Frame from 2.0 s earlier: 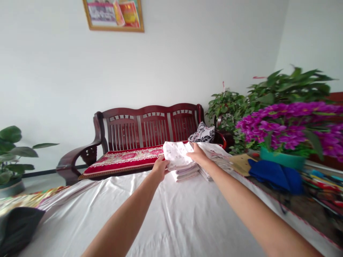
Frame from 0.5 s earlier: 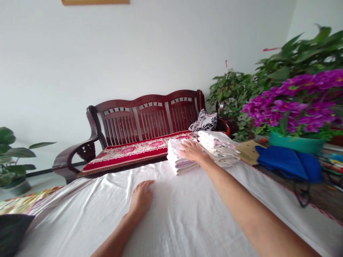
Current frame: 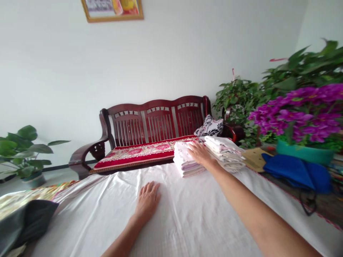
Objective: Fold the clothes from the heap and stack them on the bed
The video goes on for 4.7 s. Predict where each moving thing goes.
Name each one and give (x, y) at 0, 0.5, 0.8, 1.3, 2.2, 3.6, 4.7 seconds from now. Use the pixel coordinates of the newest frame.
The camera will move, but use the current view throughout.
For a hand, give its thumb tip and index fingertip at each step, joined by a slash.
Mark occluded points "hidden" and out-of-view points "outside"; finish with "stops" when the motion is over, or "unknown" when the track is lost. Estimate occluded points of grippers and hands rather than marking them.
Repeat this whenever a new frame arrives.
left hand: (158, 193)/(158, 184) (157, 220)/(156, 202) outside/(144, 233) outside/(112, 240) unknown
right hand: (188, 152)/(186, 147) (174, 205)/(171, 195) (173, 208)/(171, 198) (176, 204)/(173, 199) stops

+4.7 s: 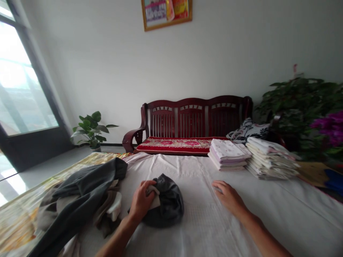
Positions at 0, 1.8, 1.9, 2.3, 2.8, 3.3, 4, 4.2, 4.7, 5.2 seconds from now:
gray pants with cream cuffs: (163, 202) (192, 202) (193, 201) (196, 202) (194, 202) (195, 195) (200, 195) (204, 197) (209, 200) (209, 201)
left hand: (152, 192)/(156, 184) (152, 186)/(151, 186) (151, 186)/(151, 189) (150, 184)/(150, 186) (162, 187)/(160, 187) (146, 166)/(144, 163) (153, 190)/(157, 189) (152, 192)/(154, 193) (156, 173)/(158, 171) (152, 170)/(154, 170)

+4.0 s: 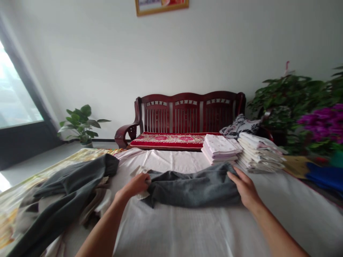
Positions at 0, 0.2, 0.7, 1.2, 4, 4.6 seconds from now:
gray pants with cream cuffs: (192, 190) (196, 191) (201, 194) (200, 194) (199, 186) (198, 189)
left hand: (145, 186)/(150, 185) (144, 188)/(146, 189) (148, 169)/(151, 167) (145, 166)/(147, 166) (130, 192)/(130, 189) (118, 199)/(121, 203)
right hand: (228, 170)/(227, 163) (238, 173)/(233, 169) (229, 169)/(225, 167) (223, 172)/(221, 171) unknown

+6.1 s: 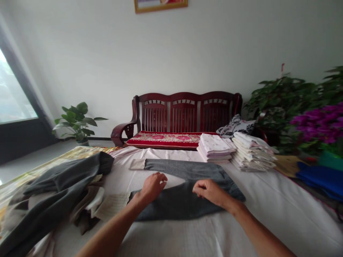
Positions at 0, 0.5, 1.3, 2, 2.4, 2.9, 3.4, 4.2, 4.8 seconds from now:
left hand: (164, 182)/(167, 181) (175, 181)/(176, 174) (173, 177)/(172, 172) (153, 163)/(152, 166) (172, 167)/(171, 160) (161, 165)/(160, 159) (202, 195)/(200, 180) (205, 202)/(201, 183) (216, 225)/(220, 202)
right hand: (193, 188)/(194, 194) (187, 160)/(186, 159) (181, 166)/(181, 161) (181, 168)/(180, 163) (195, 171)/(196, 164) (207, 171)/(205, 165) (233, 181)/(234, 176) (230, 180)/(231, 179) (217, 183)/(216, 173)

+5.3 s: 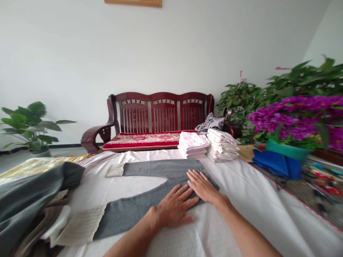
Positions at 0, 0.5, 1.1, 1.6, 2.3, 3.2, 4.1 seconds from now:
left hand: (197, 222)/(201, 199) (174, 228)/(175, 200) (104, 211)/(110, 207) (87, 212)/(87, 209) (151, 216)/(156, 195) (121, 211)/(123, 198) (108, 207)/(112, 198)
right hand: (190, 181)/(187, 172) (193, 181)/(190, 171) (194, 182)/(190, 173) (193, 181)/(190, 174) (156, 211)/(154, 192) (191, 184)/(188, 175) (199, 176)/(196, 172)

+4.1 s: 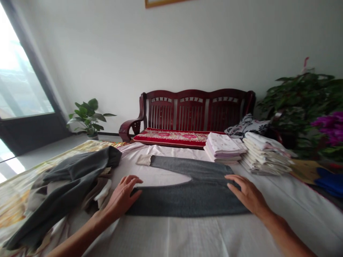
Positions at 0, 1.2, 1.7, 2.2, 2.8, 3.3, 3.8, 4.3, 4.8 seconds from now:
gray pants with cream cuffs: (192, 188) (187, 173) (189, 165) (187, 166) (188, 165) (192, 175) (188, 177) stops
left hand: (138, 189)/(142, 183) (124, 165)/(127, 167) (139, 149)/(138, 152) (142, 152)/(140, 155) (142, 153)/(142, 153) (134, 166)/(139, 166) (139, 173)/(143, 171) (139, 172)/(143, 172) (137, 173)/(140, 172)
right hand: (229, 184)/(226, 178) (240, 174)/(235, 173) (228, 163)/(228, 164) (225, 164)/(224, 165) (229, 167)/(227, 166) (252, 187)/(243, 183) (229, 193)/(224, 193) (211, 188)/(212, 193) (213, 187)/(214, 192)

